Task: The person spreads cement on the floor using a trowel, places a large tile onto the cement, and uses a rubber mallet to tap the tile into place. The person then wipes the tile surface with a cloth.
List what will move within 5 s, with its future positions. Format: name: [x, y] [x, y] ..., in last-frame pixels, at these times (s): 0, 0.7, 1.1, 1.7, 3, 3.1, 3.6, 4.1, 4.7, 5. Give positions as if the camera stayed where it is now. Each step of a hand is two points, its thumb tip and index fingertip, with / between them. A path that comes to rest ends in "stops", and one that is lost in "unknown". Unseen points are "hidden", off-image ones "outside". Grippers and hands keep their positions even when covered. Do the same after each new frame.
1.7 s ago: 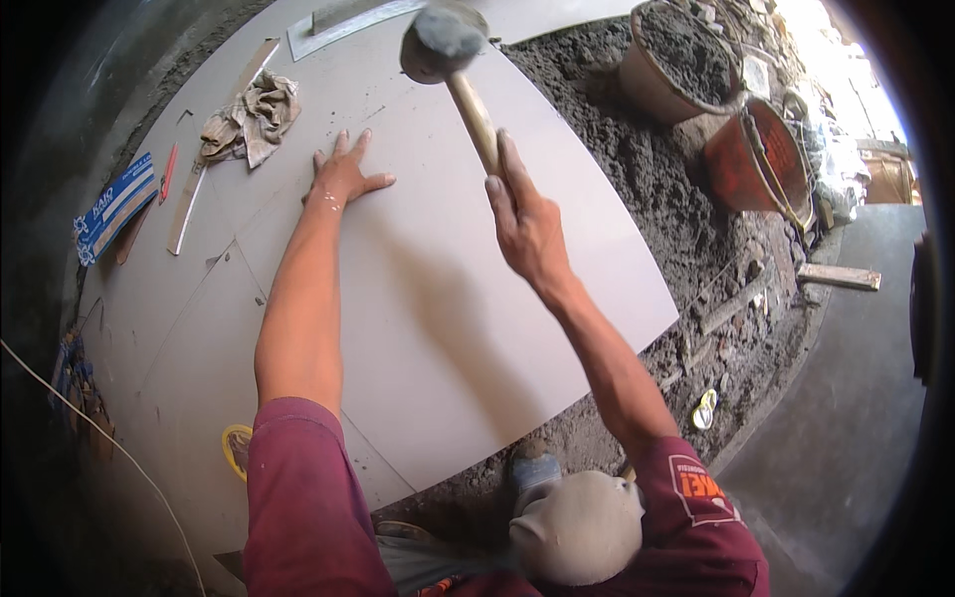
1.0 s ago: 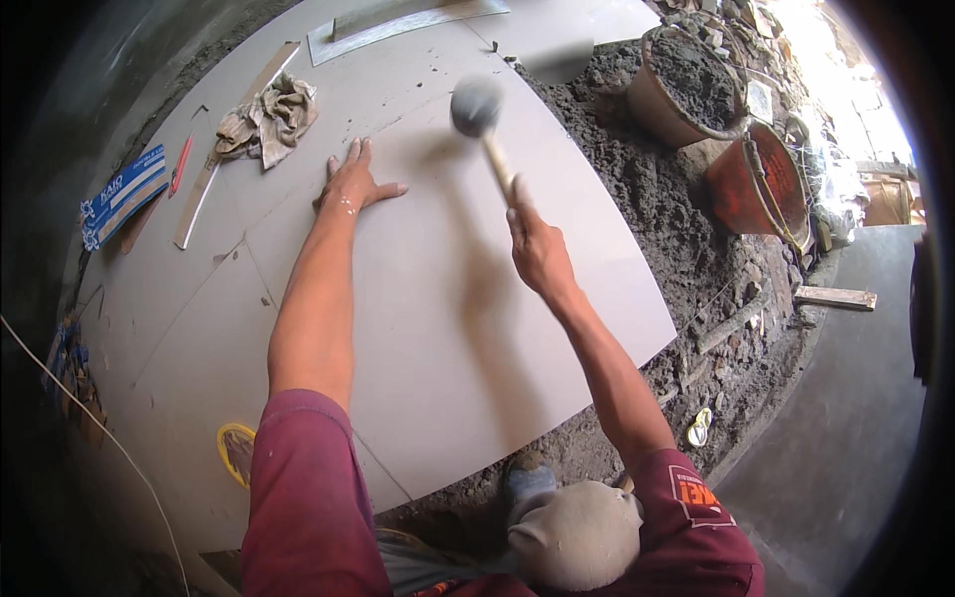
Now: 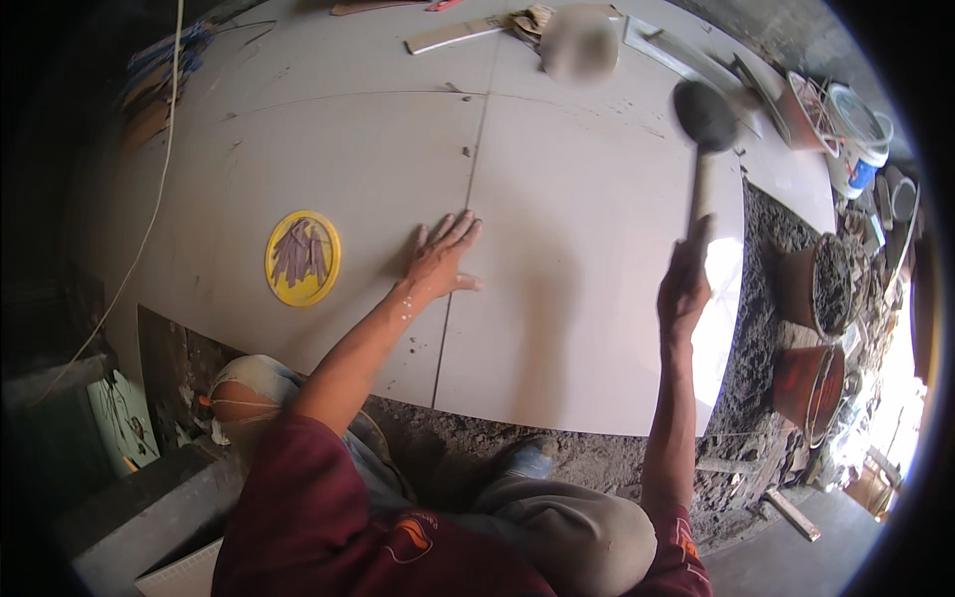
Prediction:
rubber mallet with wooden handle: [704, 152] [654, 106] [675, 126] [692, 165] [646, 132] [651, 147] [789, 162] [761, 164] [711, 205] [771, 203]
left hand: [477, 289]/[480, 223] [463, 309]/[473, 238] [461, 326]/[481, 256] [448, 342]/[469, 272] [442, 347]/[465, 277] [444, 346]/[465, 277] [602, 203]/[605, 156] [620, 172]/[619, 127] [613, 168]/[613, 124] [580, 223]/[598, 172]
right hand: [679, 241]/[713, 213] [635, 235]/[654, 216] [660, 248]/[684, 217] [656, 312]/[680, 275] [624, 253]/[653, 219] [620, 258]/[650, 226] [717, 275]/[762, 249] [715, 269]/[748, 251] [685, 277]/[708, 258] [686, 313]/[735, 296]

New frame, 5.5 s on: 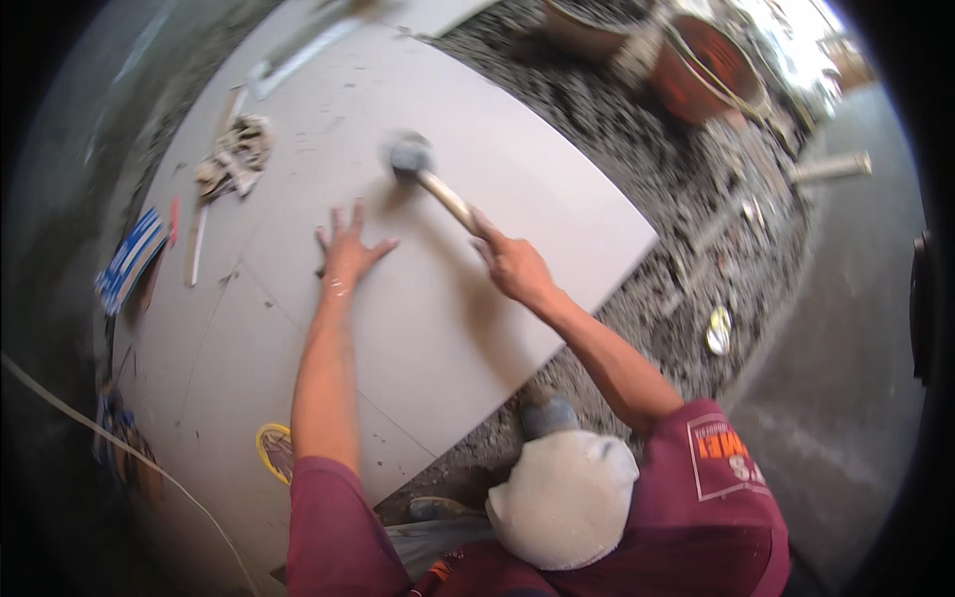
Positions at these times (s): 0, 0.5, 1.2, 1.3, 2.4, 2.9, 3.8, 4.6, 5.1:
rubber mallet with wooden handle: [425, 178] [419, 154] [495, 153] [501, 141] [553, 202] [477, 289] [520, 244] [486, 251] [450, 262]
left hand: [391, 242]/[358, 195] [387, 222]/[349, 187] [476, 339]/[436, 279] [476, 340]/[435, 281] [415, 428]/[380, 373] [414, 428]/[379, 373] [472, 429]/[470, 427] [453, 438]/[450, 429] [448, 372]/[419, 313]
right hand: [462, 235]/[461, 190] [454, 208]/[457, 154] [545, 294]/[562, 244] [548, 293]/[570, 245] [564, 317]/[581, 271] [534, 343]/[528, 300] [562, 342]/[566, 302] [535, 347]/[543, 296] [510, 339]/[507, 290]

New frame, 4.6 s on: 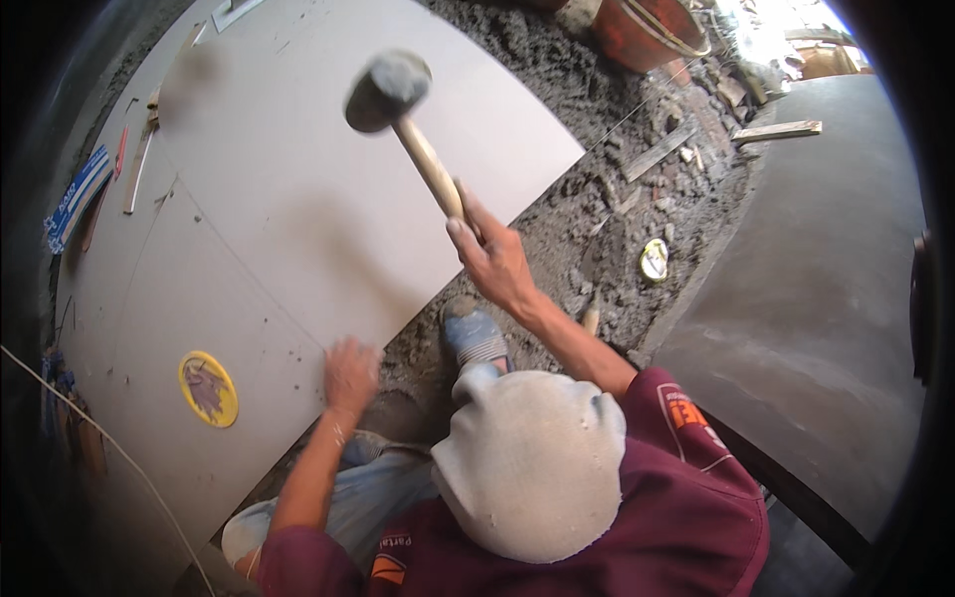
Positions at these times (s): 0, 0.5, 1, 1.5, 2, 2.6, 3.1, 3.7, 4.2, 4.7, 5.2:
rubber mallet with wooden handle: [401, 125] [369, 146] [310, 37] [297, 1] outside [390, 10] [401, 22] outside outside [275, 91] [239, 108]
left hand: [373, 359]/[369, 350] [367, 284]/[340, 222] [364, 234]/[339, 173] [351, 184]/[328, 130] [332, 145]/[305, 104] [304, 101]/[276, 75] [300, 96]/[268, 72] [304, 100]/[268, 80] [322, 177]/[279, 145] [308, 305]/[263, 264] [317, 330]/[271, 274]
right hand: [448, 223]/[457, 175] [424, 226]/[423, 176] [381, 132]/[384, 79] [354, 89]/[361, 44] [357, 49]/outside [397, 83]/[410, 33] [426, 75]/[434, 35] [400, 30]/outside [377, 51]/[395, 17] [334, 118]/[316, 82] [308, 154]/[292, 119]

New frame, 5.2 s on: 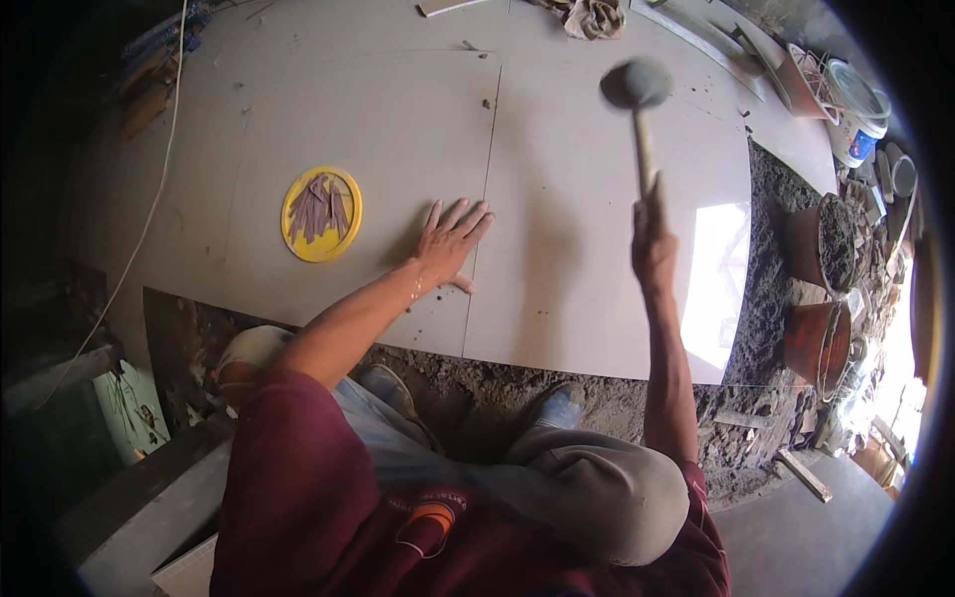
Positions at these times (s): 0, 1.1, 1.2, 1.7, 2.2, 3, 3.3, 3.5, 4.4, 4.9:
rubber mallet with wooden handle: [640, 113] [612, 248] [679, 190] [709, 194] [764, 191] [780, 136] [770, 132] [761, 174] [840, 240] [814, 229]
left hand: [467, 290]/[487, 214] [473, 287]/[493, 216] [469, 293]/[488, 220] [455, 283]/[477, 212] [457, 280]/[473, 209] [622, 269]/[648, 214] [622, 267]/[648, 212] [623, 269]/[649, 212] [604, 262]/[628, 205] [595, 256]/[621, 201]
right hand: [637, 208]/[656, 174] [618, 329]/[640, 297] [648, 318]/[682, 284] [664, 305]/[704, 276] [711, 294]/[747, 270] [725, 224]/[763, 214] [724, 225]/[753, 212] [728, 227]/[758, 215] [781, 268]/[830, 272] [731, 299]/[774, 299]

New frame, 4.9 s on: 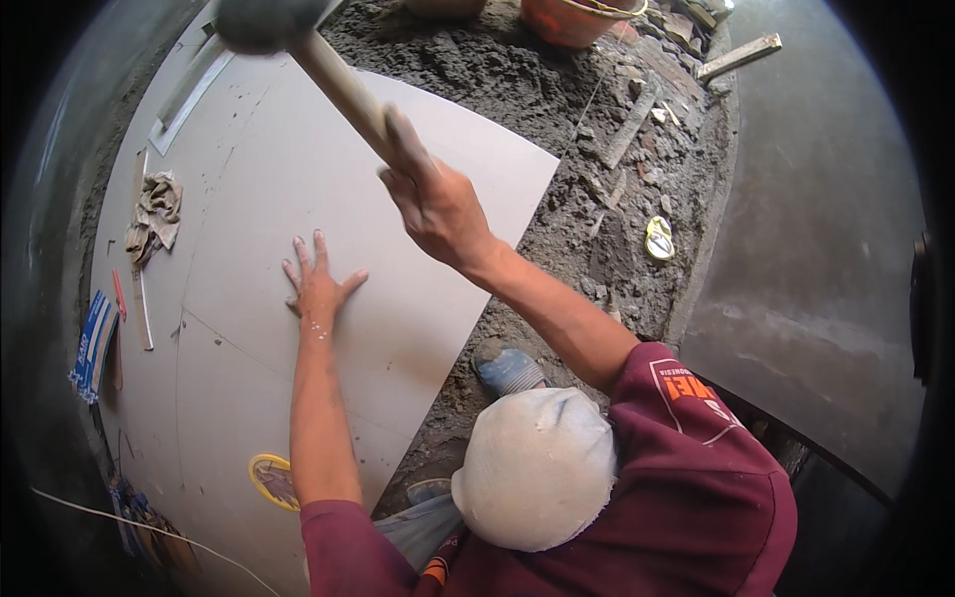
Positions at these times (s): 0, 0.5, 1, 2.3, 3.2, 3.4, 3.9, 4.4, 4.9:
rubber mallet with wooden handle: [310, 52] [422, 137] [415, 143] [104, 169] [146, 214] [125, 168] [221, 218] [355, 257] [370, 295]
right hand: [393, 190]/[400, 125] [458, 217]/[469, 159] [465, 221]/[463, 178] [257, 265]/[232, 186] [247, 255]/[230, 209] [261, 266]/[238, 207] [360, 318]/[340, 252] [428, 330]/[404, 294] [436, 325]/[424, 298]

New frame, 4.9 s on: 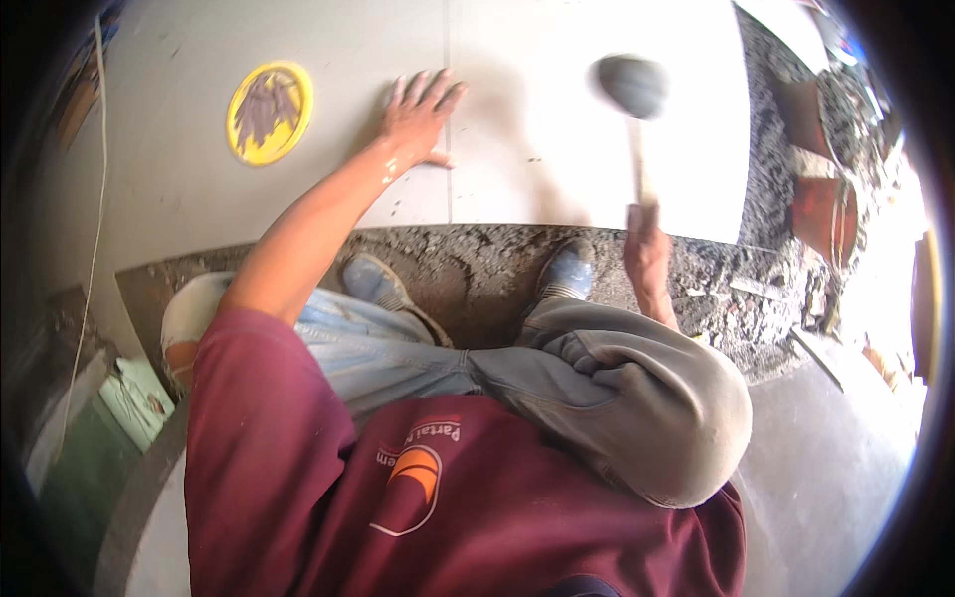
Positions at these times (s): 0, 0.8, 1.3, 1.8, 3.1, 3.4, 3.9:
rubber mallet with wooden handle: [636, 124] [701, 117] [826, 146] [672, 119] outside [816, 36] [678, 6]
right hand: [638, 197]/[654, 177] [662, 201]/[699, 184] [730, 201]/[751, 184] [666, 192]/[677, 186] [697, 52]/[715, 40] [742, 58]/[778, 59] [669, 67]/[696, 47]

